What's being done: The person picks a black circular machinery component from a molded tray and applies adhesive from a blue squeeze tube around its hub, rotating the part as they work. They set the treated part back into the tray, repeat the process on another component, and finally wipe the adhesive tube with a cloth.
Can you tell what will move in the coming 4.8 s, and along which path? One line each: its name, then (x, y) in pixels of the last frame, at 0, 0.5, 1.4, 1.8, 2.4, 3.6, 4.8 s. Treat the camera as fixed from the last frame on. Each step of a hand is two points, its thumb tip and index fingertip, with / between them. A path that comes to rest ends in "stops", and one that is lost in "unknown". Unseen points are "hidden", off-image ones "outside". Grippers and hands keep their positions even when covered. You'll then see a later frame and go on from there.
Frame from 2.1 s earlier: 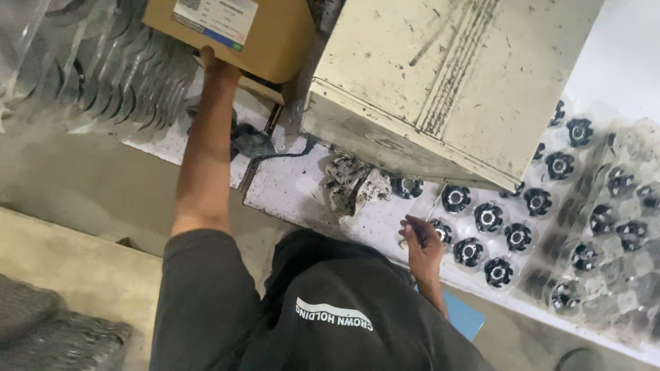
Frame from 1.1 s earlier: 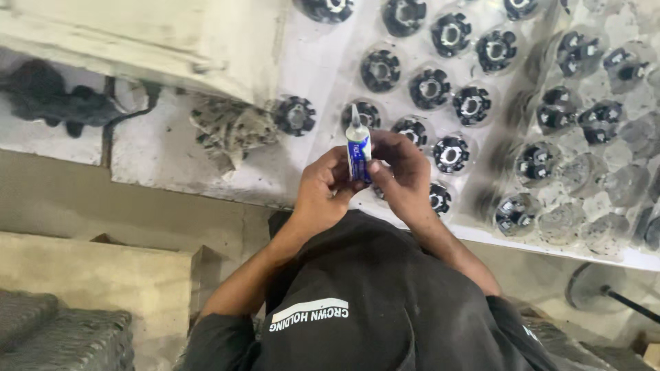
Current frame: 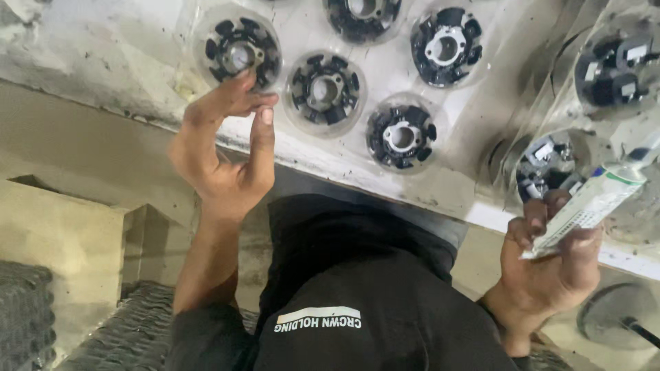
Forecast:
blue and white adhesive tube: (590, 206) (594, 277) (471, 262) (464, 274) (448, 262) (455, 261) (464, 260)
black circular stator: (362, 8) (362, 8) (353, 163) (385, 212) (386, 215) (390, 208) (378, 189)
right hand: (589, 239)/(576, 208) (578, 299)/(588, 276) (474, 272)/(508, 286) (469, 281)/(502, 297) (476, 271)/(483, 294) (484, 277)/(488, 295) (485, 279)/(497, 294)

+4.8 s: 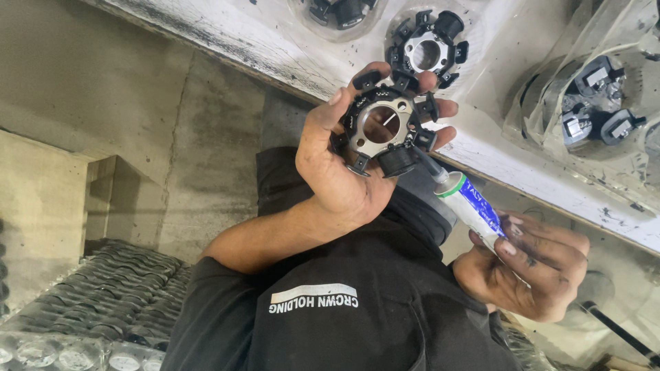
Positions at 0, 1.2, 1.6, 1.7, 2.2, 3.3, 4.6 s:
blue and white adhesive tube: (472, 209) (534, 226) (559, 224) (556, 219) (585, 214) (468, 225) (492, 224)
black circular stator: (427, 53) (427, 53) (427, 53) (433, 58) (439, 163) (444, 177) (415, 139)
right hand: (493, 231)/(509, 245) (550, 249)/(577, 250) (572, 245)/(591, 236) (569, 241)/(589, 227) (579, 240)/(598, 225) (469, 243)/(498, 263) (489, 234)/(523, 261)

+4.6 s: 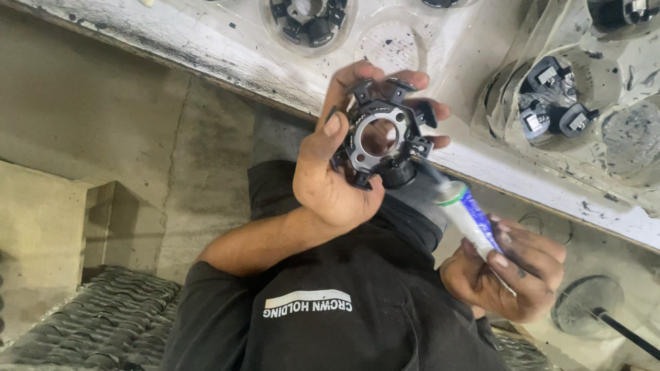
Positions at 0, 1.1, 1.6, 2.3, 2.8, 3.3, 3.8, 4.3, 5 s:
blue and white adhesive tube: (469, 218) (467, 209) (492, 221) (562, 218) (483, 218) (459, 215) (462, 217) (462, 219) (479, 218)
black circular stator: (379, 136) (382, 115) (404, 72) (401, 54) stops
black circular stator: (441, 2) (441, 2) (441, 2) (470, 54) (402, 90) (420, 131) (423, 129) (421, 128) (400, 131)
left hand: (334, 123)/(377, 87) (332, 77)/(391, 71) (415, 38)/(424, 31) (462, 85)/(448, 42) (372, 105)/(417, 37) (416, 148)/(451, 103) (412, 134)/(451, 106) (395, 119)/(435, 100) (356, 109)/(402, 95)
right hand: (468, 229)/(501, 252) (471, 224)/(498, 246) (496, 235)/(530, 255) (559, 240)/(587, 240) (483, 236)/(525, 252) (467, 224)/(494, 250) (473, 239)/(495, 251) (467, 242)/(492, 256) (482, 223)/(516, 253)

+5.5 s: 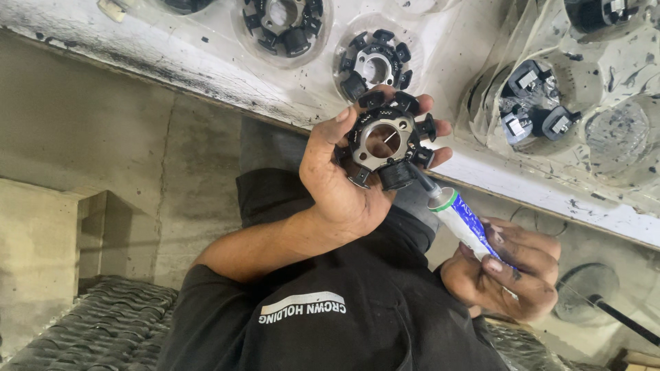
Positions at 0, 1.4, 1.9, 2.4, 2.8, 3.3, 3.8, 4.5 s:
blue and white adhesive tube: (465, 224) (506, 214) (471, 206) (479, 204) (457, 231) (448, 231) stops
black circular stator: (384, 140) outside stops
black circular stator: hidden hidden hidden outside (367, 115) (385, 151) (388, 153) (396, 139)
right hand: (466, 232)/(500, 260) (518, 233)/(540, 233) (488, 227)/(508, 220) (476, 224)/(514, 225) (465, 233)/(504, 261) (461, 238)/(490, 263) (459, 251)/(473, 272) (458, 248)/(483, 272)

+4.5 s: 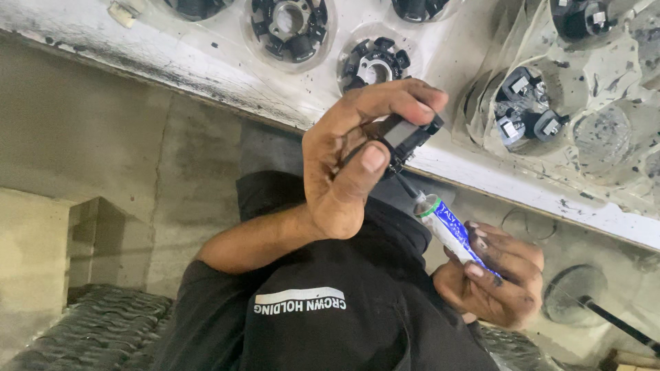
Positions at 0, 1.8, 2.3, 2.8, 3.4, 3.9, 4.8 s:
blue and white adhesive tube: (447, 229) (490, 193) (477, 188) (507, 186) (439, 206) (438, 215) (440, 219)
black circular stator: (397, 142) hidden outside stops
black circular stator: hidden hidden hidden outside (395, 113) (401, 136) (405, 128)
right hand: (457, 246)/(483, 268) (490, 201)/(522, 225) (484, 203)/(508, 214) (508, 200)/(532, 210) (436, 212)/(472, 235) (450, 231)/(466, 248) (456, 234)/(470, 246)

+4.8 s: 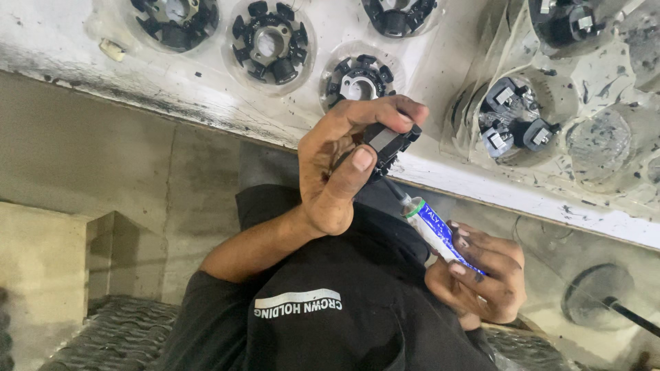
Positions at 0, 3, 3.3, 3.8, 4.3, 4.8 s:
blue and white adhesive tube: (434, 232) (470, 217) (495, 211) (470, 217) (443, 243) (440, 251)
black circular stator: hidden hidden hidden (365, 135) (395, 195) (394, 216)
right hand: (450, 246)/(465, 259) (466, 224)/(498, 242) (488, 231)/(518, 236) (464, 234)/(499, 245) (442, 247)/(479, 285) (453, 258)/(467, 294)

